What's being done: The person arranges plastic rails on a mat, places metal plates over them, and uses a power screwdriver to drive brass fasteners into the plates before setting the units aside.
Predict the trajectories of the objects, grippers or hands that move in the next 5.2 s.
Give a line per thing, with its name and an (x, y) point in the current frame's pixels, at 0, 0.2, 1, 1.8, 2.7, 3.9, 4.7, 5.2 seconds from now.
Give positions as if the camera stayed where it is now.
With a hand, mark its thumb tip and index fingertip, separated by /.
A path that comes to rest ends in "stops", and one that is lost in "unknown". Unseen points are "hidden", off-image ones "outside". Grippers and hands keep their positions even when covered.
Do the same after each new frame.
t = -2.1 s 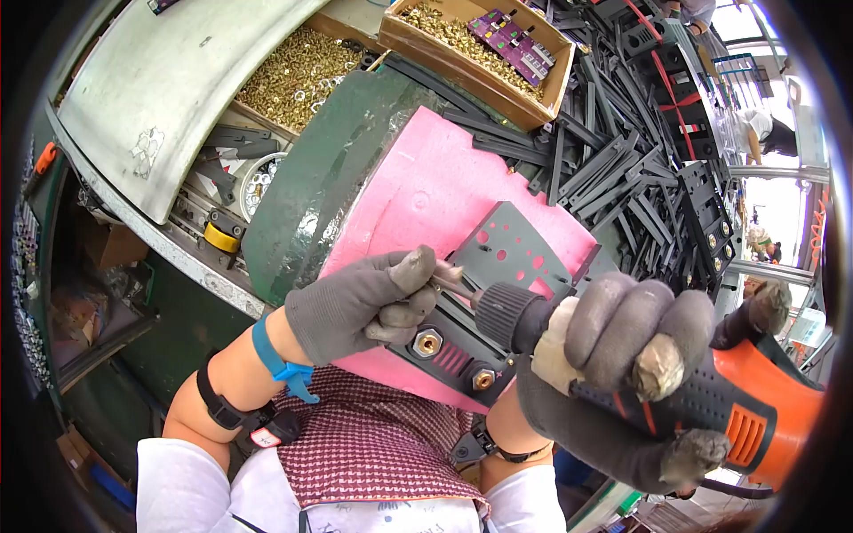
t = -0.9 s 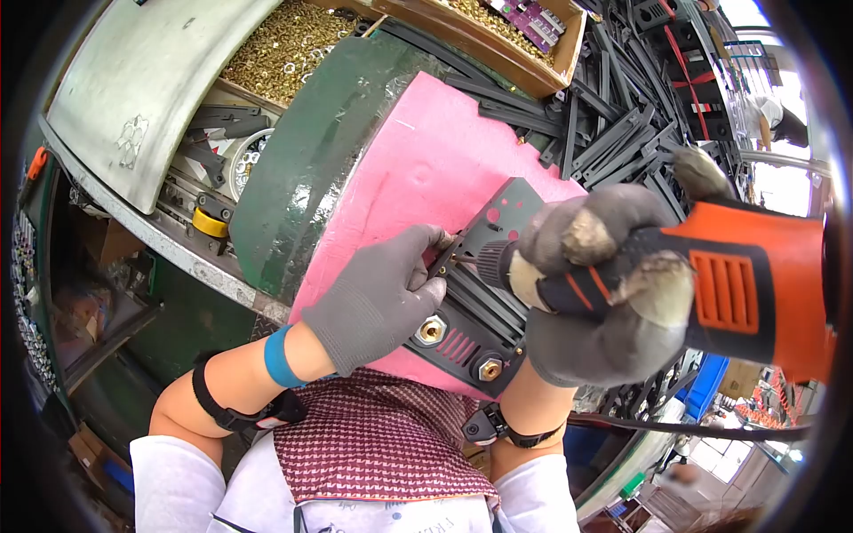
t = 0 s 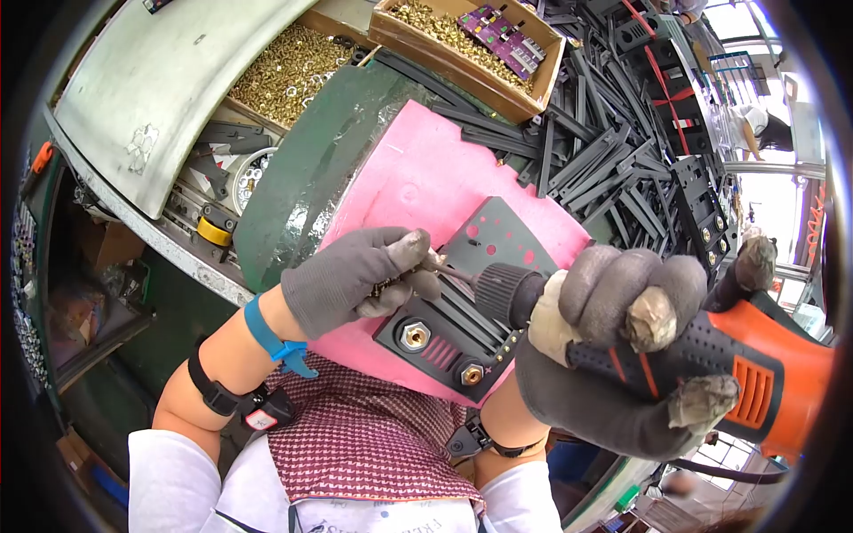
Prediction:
orange and black power screwdriver: (673, 357) (677, 353) (650, 295) (607, 237) (684, 406) (708, 418) (663, 398) (663, 387)
black vented plate with two sockets: (477, 300) (477, 300) (475, 298) (471, 302) (410, 219) stops
black vented plate with two sockets: hidden hidden hidden hidden (579, 313) (579, 313) (559, 342) (556, 341)
small brass screw: (432, 264) (429, 259) (457, 258) (445, 258) (376, 174) stops
small brass screw: hidden hidden hidden hidden hidden (514, 318) (536, 333) (542, 332)
left hand: (424, 233)/(432, 273) (416, 216)/(436, 272) (433, 292)/(444, 240) (434, 284)/(442, 254) (494, 292)/(506, 277) (571, 312)/(572, 337) (522, 350)/(530, 318) (516, 351)/(514, 323)
right hand: (705, 417)/(639, 279) (703, 436)/(649, 308) (693, 304)/(617, 261) (656, 271)/(562, 223) (693, 412)/(676, 377) (701, 450)/(694, 399) (650, 434)/(648, 379) (680, 413)/(665, 358)

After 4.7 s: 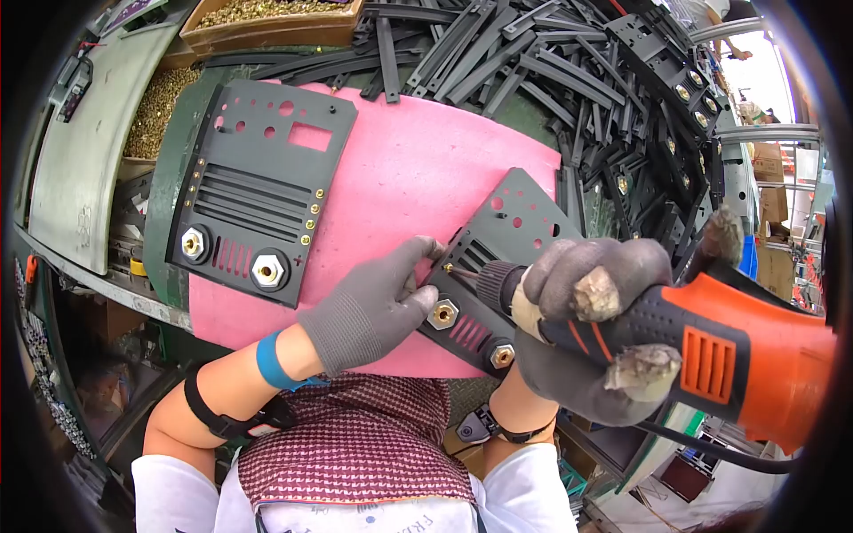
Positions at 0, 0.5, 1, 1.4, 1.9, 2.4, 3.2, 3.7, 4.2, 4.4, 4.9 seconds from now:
orange and black power screwdriver: (653, 336) (633, 313) (597, 274) (615, 326) (706, 371) (721, 370) (717, 373) (675, 282) (633, 237) (624, 243) (717, 304)
handful of brass screws: hidden hidden hidden hidden (396, 252) (393, 288) hidden hidden hidden hidden hidden
small brass screw: hidden hidden hidden hidden hidden (440, 261) (451, 266) (468, 250) (450, 254) (438, 249) (457, 244)
left hand: (433, 296)/(440, 251) (429, 298)/(426, 263) (430, 296)/(431, 260) (405, 259)/(414, 237) (392, 214)/(435, 220) (428, 236)/(438, 263) (438, 220)/(455, 254) (445, 280)/(442, 243) (446, 285)/(441, 248) (424, 254)/(429, 224) (428, 232)/(434, 238)
right hand: (635, 414)/(609, 301) (688, 370)/(621, 245) (618, 351)/(541, 258) (611, 401)/(563, 276) (711, 484)/(700, 335) (681, 503)/(692, 346) (730, 456)/(706, 333) (718, 351)/(637, 240) (669, 366)/(593, 279) (644, 380)/(572, 296) (777, 400)/(700, 274)

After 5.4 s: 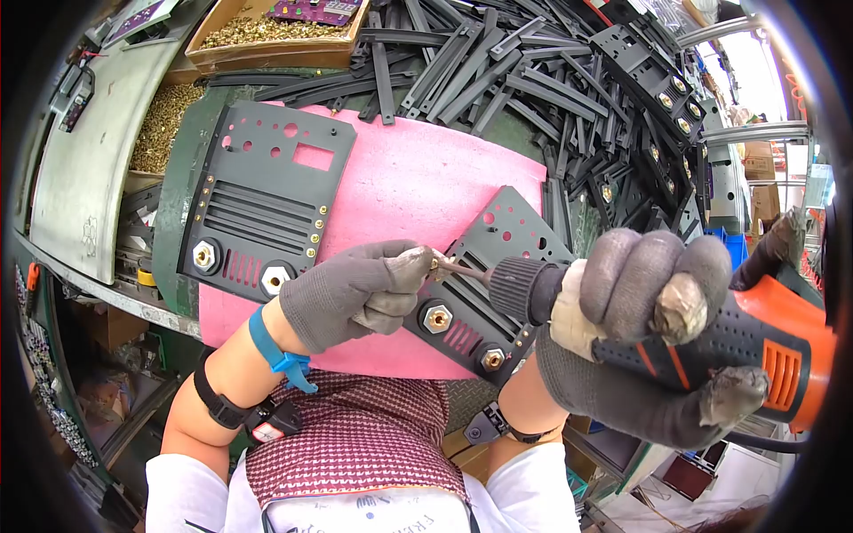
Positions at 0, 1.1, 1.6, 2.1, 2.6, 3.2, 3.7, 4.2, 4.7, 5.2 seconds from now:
orange and black power screwdriver: (693, 340) (622, 235) (645, 295) (681, 325) (681, 321) (649, 275) (632, 223) (700, 280) hidden hidden
black vented plate with two sockets: (486, 284) (482, 279) (483, 284) (483, 284) (483, 284) (493, 285) (491, 282) (482, 293) (495, 290) (210, 158)
small brass screw: (435, 263) (453, 255) (452, 260) (451, 264) (451, 264) (451, 264) (451, 264) hidden hidden hidden
small brass screw: hidden hidden hidden (436, 231) (427, 250) (488, 238) (474, 235) hidden hidden hidden
left hand: (422, 262)/(449, 272) (444, 281)/(445, 246) (411, 243)/(432, 239) (415, 211)/(438, 234) (413, 217)/(444, 259) (451, 273)/(454, 236) (452, 274)/(449, 244) (446, 281)/(431, 239) outside (160, 89)/(181, 71)
right hand: (719, 420)/(709, 287) (607, 192)/(548, 196) (581, 297)/(539, 236) (689, 359)/(621, 254) (690, 317)/(614, 224) (651, 307)/(612, 219) (631, 206)/(573, 191) (643, 296)/(618, 231) (530, 342)/(539, 333) (346, 220)/(362, 226)

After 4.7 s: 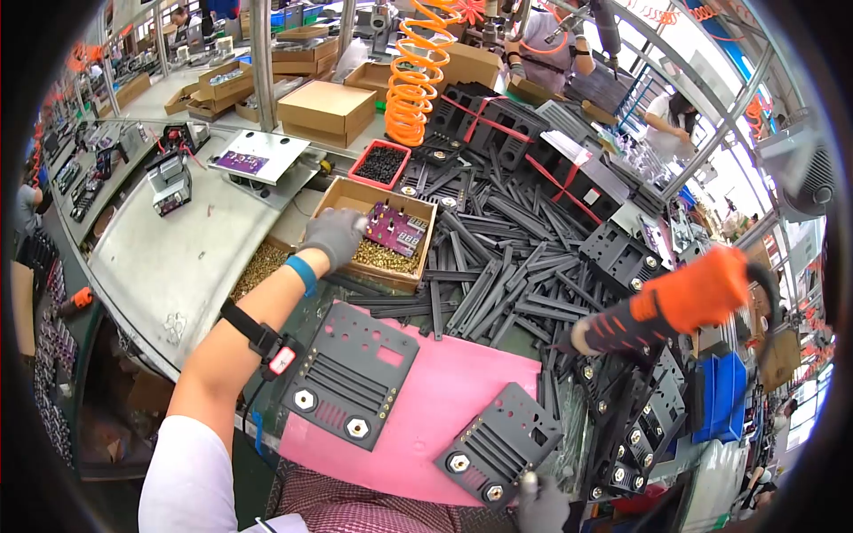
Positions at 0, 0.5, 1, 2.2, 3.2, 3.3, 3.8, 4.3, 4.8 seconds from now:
black vented plate with two sockets: (350, 373) (350, 373) (363, 388) hidden hidden hidden hidden hidden hidden
black vented plate with two sockets: (500, 444) (363, 361) (334, 360) hidden hidden hidden hidden hidden hidden
black plastic rail: hidden hidden hidden hidden (474, 428) (444, 436) (434, 441) (435, 446) (391, 452)
black plastic rail: hidden hidden hidden hidden (465, 413) (437, 421) (438, 432) (438, 437) (400, 441)
black plastic rail: hidden hidden hidden hidden hidden hidden (464, 432) (445, 428) (417, 427)
left hand: (363, 220)/(356, 217) (304, 285)/(310, 270) (297, 375)/(295, 348) (444, 316)/(430, 286) (405, 378)/(421, 337) (402, 389)/(426, 346) (392, 454)/(401, 425) (391, 445)/(403, 433) (347, 452)/(350, 435)
right hand: (525, 477)/(534, 474) (419, 400)/(424, 403) (395, 399)/(408, 394) (549, 354)/(545, 339) (494, 449)/(493, 427) (462, 454)/(460, 420) (487, 451)/(497, 436) (489, 448)/(487, 433) (462, 433)/(457, 422)

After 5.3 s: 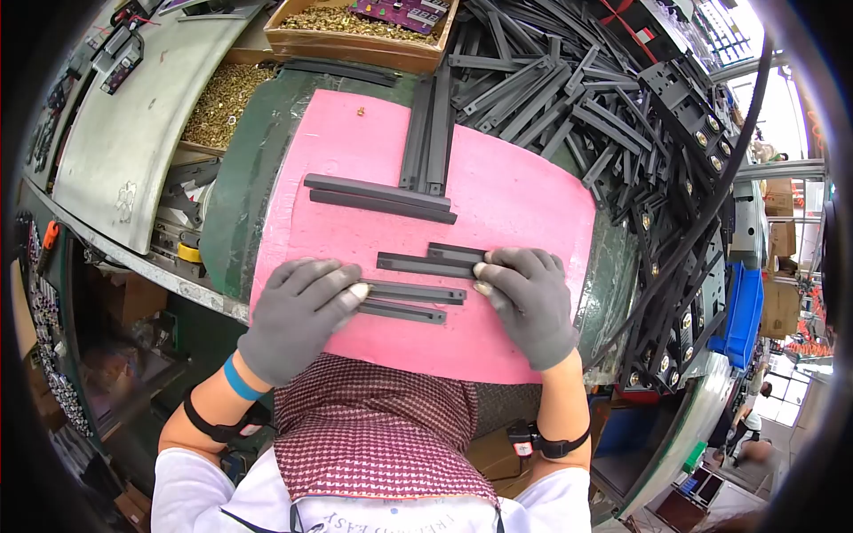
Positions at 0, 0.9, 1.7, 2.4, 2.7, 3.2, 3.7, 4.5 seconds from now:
black plastic rail: (380, 309) (345, 304) stops
black plastic rail: (400, 290) (365, 288) stops
black plastic rail: (443, 266) (485, 292) (485, 292) (525, 314) (509, 305) (499, 290) stops
black plastic rail: (482, 257) (528, 292) (544, 296) (548, 334) (540, 339) (520, 334) stops
black plastic rail: (382, 208) (365, 236) (364, 251) (352, 244) stops
black plastic rail: (377, 192) (374, 224) (373, 237) (360, 229) stops
black plastic rail: (416, 133) (416, 133) (416, 133) (416, 133) (416, 133) (410, 155) (416, 127) (524, 253)
black plastic rail: (439, 133) (439, 133) (439, 133) (439, 133) (439, 133) (438, 141) (448, 153) (522, 243)
black plastic rail: hidden (426, 153) (426, 153) (426, 153) (426, 153) (454, 159) (465, 143) (520, 175)
left hand: (345, 313)/(359, 290) (297, 243)/(307, 212) (341, 250)/(359, 217) (535, 345)/(548, 308) (515, 327)/(528, 303) (424, 170)/(406, 148) (394, 151)/(393, 138) (509, 232)/(526, 234)
right hand: (484, 289)/(484, 272) (444, 249)/(438, 225) (578, 312)/(579, 292) (540, 359)/(532, 355) (583, 242)/(570, 227) (471, 157)/(458, 142) (483, 161)/(490, 145) (623, 181)/(634, 170)

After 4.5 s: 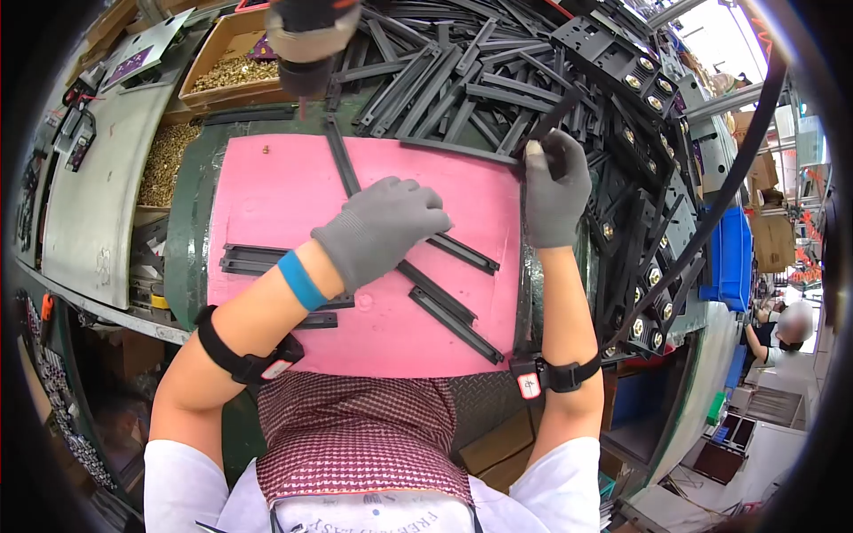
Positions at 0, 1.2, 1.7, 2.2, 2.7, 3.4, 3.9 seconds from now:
black vented plate with two sockets: hidden hidden hidden (662, 274) (668, 240) (428, 276) (242, 265)
black vented plate with two sockets: hidden hidden hidden hidden hidden (464, 340) (451, 301)
black plastic rail: (307, 320) (307, 320) (283, 321) (274, 302) (271, 302) (233, 323) hidden
black plastic rail: (320, 304) (320, 304) (304, 304) (292, 287) (290, 277) (241, 305) hidden
black plastic rail: (437, 292) (418, 299) (413, 287) stops
black plastic rail: (456, 325) (431, 311) (426, 301) (433, 308) stops
black plastic rail: (446, 244) (415, 275) (401, 274) stops
black plastic rail: (440, 235) (414, 256) (398, 263) stops
black plastic rail: (552, 120) (482, 172) stops
left hand: (414, 227)/(432, 225) (421, 278)/(429, 258) (319, 350)/(286, 281) (304, 341)/(294, 295) (324, 359)/(295, 289) (319, 328)/(327, 258) (170, 247)/(190, 225)
right hand: (533, 145)/(545, 131) (467, 337)/(457, 318) (411, 305)/(406, 273) (652, 312)/(679, 275) (668, 275)/(672, 254) (475, 394)/(468, 366) (453, 369)/(434, 323)

